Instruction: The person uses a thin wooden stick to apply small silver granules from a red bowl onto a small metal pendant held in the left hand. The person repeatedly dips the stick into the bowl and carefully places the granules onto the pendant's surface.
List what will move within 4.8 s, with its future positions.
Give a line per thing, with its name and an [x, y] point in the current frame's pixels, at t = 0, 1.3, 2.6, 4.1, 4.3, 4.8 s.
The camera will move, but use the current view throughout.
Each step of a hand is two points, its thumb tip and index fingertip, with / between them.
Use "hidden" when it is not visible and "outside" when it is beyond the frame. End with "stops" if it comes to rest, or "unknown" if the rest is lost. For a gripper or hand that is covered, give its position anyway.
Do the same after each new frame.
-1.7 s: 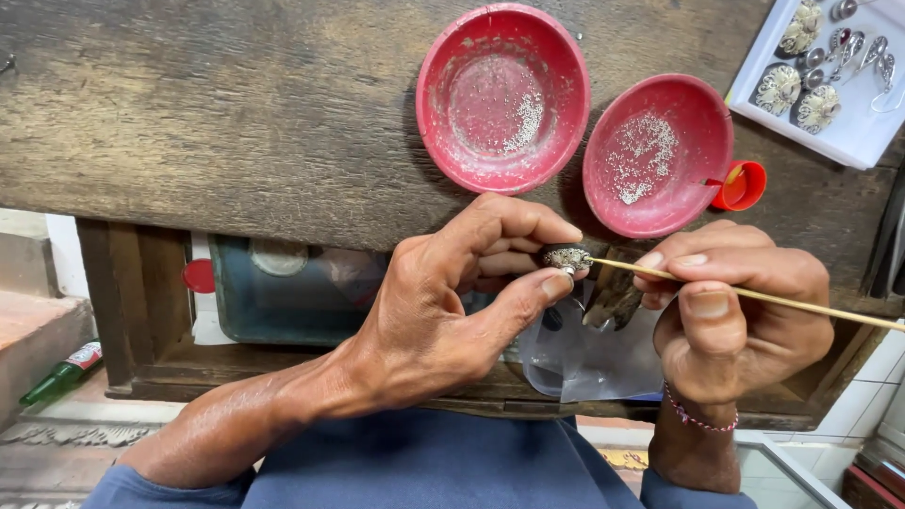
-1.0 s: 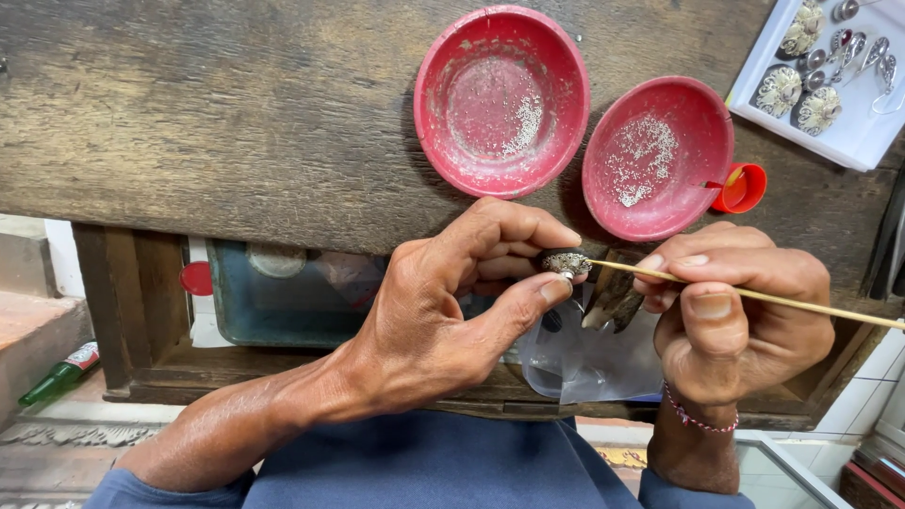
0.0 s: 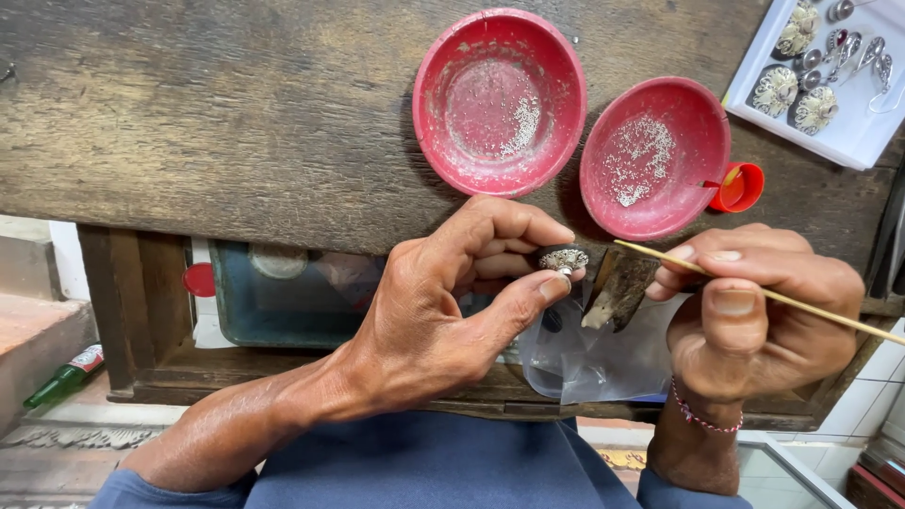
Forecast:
thin wooden stick: [764, 293] [893, 274] [750, 350] [734, 377] [734, 375] [804, 293]
right hand: [736, 274]/[731, 262] [839, 217]/[824, 214] [692, 307]/[682, 291] [657, 320]/[656, 303] [655, 320]/[655, 303] [756, 252]/[753, 244]

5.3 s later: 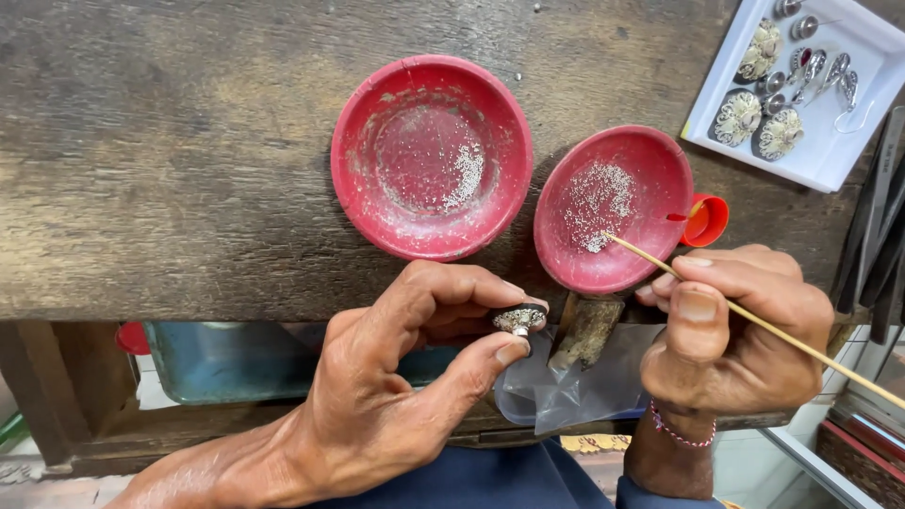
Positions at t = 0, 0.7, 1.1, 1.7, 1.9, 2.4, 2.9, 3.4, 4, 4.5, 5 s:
thin wooden stick: [756, 320] [759, 313] [757, 311] [755, 310] [761, 311] [759, 307] [760, 310] [724, 360] [721, 358] [718, 351] [714, 348]
left hand: [517, 347]/[509, 294] [517, 346]/[508, 293] [516, 345]/[511, 293] [519, 347]/[514, 294] [521, 345]/[512, 292] [519, 348]/[514, 295] [521, 347]/[512, 293] [515, 352]/[514, 303] [514, 361]/[516, 312] stops
right hand: [697, 273]/[695, 264] [705, 269]/[700, 261] [705, 267]/[696, 261] [700, 264]/[697, 253] [702, 261]/[699, 250] [701, 259]/[689, 248] [702, 262]/[689, 251] [702, 354]/[681, 318] [656, 334]/[637, 310] stops

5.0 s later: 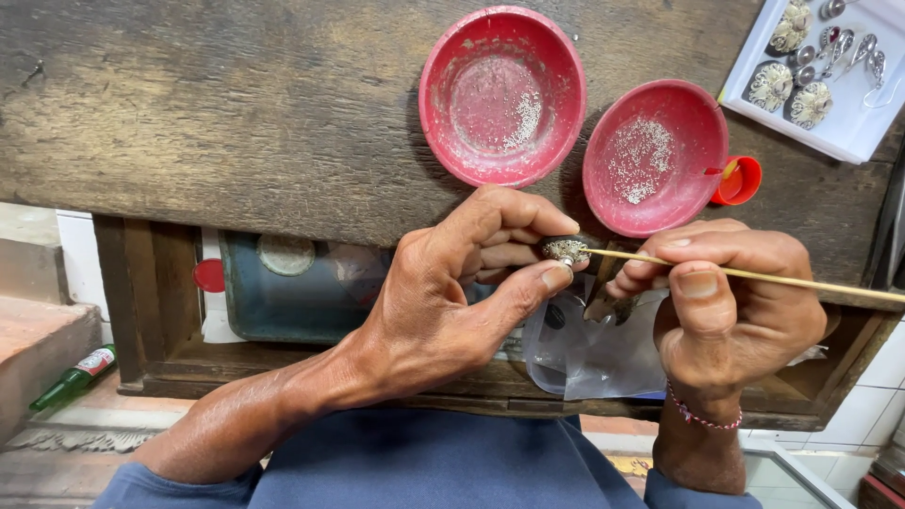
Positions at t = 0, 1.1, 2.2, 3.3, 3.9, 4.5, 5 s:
thin wooden stick: [744, 274] [737, 266] [898, 269] [893, 253] [896, 252] [778, 307] [755, 320]
right hand: [692, 256]/[673, 248] [696, 252]/[681, 249] [842, 234]/[832, 215] [832, 202]/[822, 204] [844, 205]/[834, 202] [738, 286]/[727, 267] [704, 282]/[690, 267]

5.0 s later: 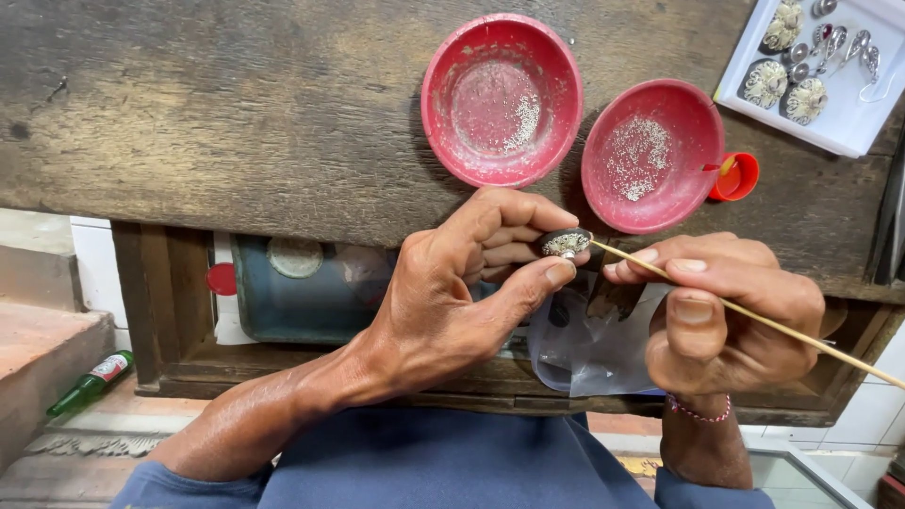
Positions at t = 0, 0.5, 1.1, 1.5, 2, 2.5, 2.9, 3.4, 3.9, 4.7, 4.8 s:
thin wooden stick: [748, 312] [743, 313] [739, 333] [740, 330] [738, 328] [745, 310] [746, 301] [754, 301] [749, 298] [744, 323] [743, 322]
left hand: [564, 270]/[566, 222] [562, 272]/[569, 230] [563, 272]/[565, 228] [563, 274]/[567, 231] [564, 273]/[571, 230] [567, 277]/[575, 236] [566, 277]/[575, 236] [568, 277]/[576, 236] [567, 275]/[578, 237] [566, 275]/[568, 231] [565, 274]/[569, 231]
right hand: [698, 276]/[685, 263] [691, 282]/[679, 268] [676, 294]/[680, 280] [682, 291]/[683, 277] [676, 288]/[662, 273] [688, 275]/[667, 264] [699, 273]/[683, 261] [694, 269]/[673, 259] [695, 267]/[673, 257] [679, 288]/[666, 270] [675, 286]/[662, 269]

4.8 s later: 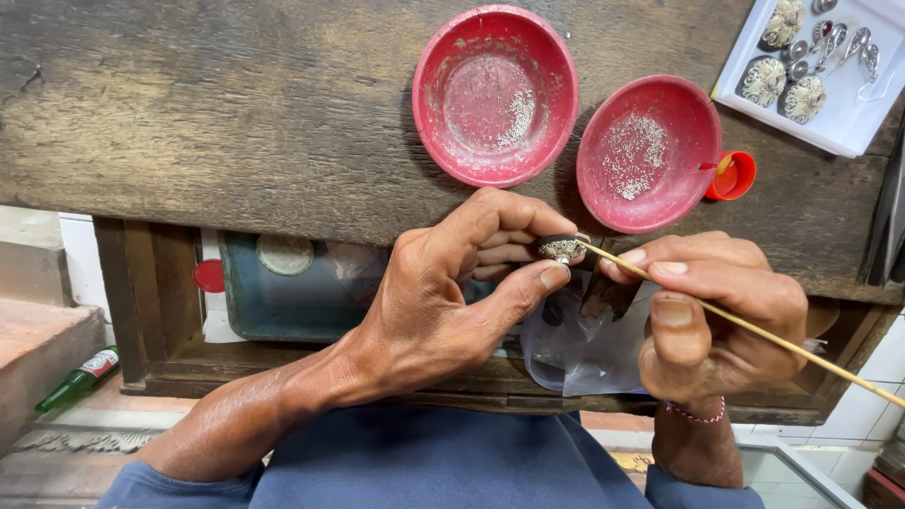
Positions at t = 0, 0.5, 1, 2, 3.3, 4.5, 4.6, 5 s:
thin wooden stick: [741, 322] [739, 321] [737, 316] [868, 286] [886, 264] [742, 355] stops
right hand: [672, 285]/[659, 267] [669, 286]/[651, 267] [672, 280]/[658, 266] [823, 239]/[804, 222] [821, 203]/[808, 200] [672, 300]/[672, 288] [667, 303]/[666, 286] [664, 294]/[661, 282]

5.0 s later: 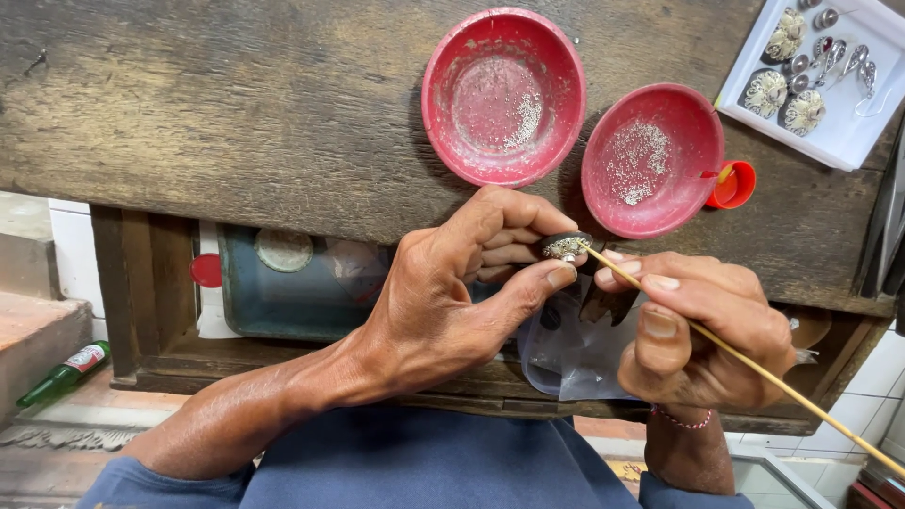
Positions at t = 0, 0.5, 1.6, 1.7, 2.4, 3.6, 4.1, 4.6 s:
thin wooden stick: [741, 358] [740, 348] [739, 345] [738, 344] [793, 272] [774, 261] [771, 260] [777, 268]
right hand: [665, 300]/[662, 288] [680, 309]/[673, 289] [672, 306]/[671, 290] [672, 307]/[671, 289] [740, 226]/[734, 223] [723, 220]/[717, 221] [720, 220]/[713, 218] [723, 229]/[725, 225]

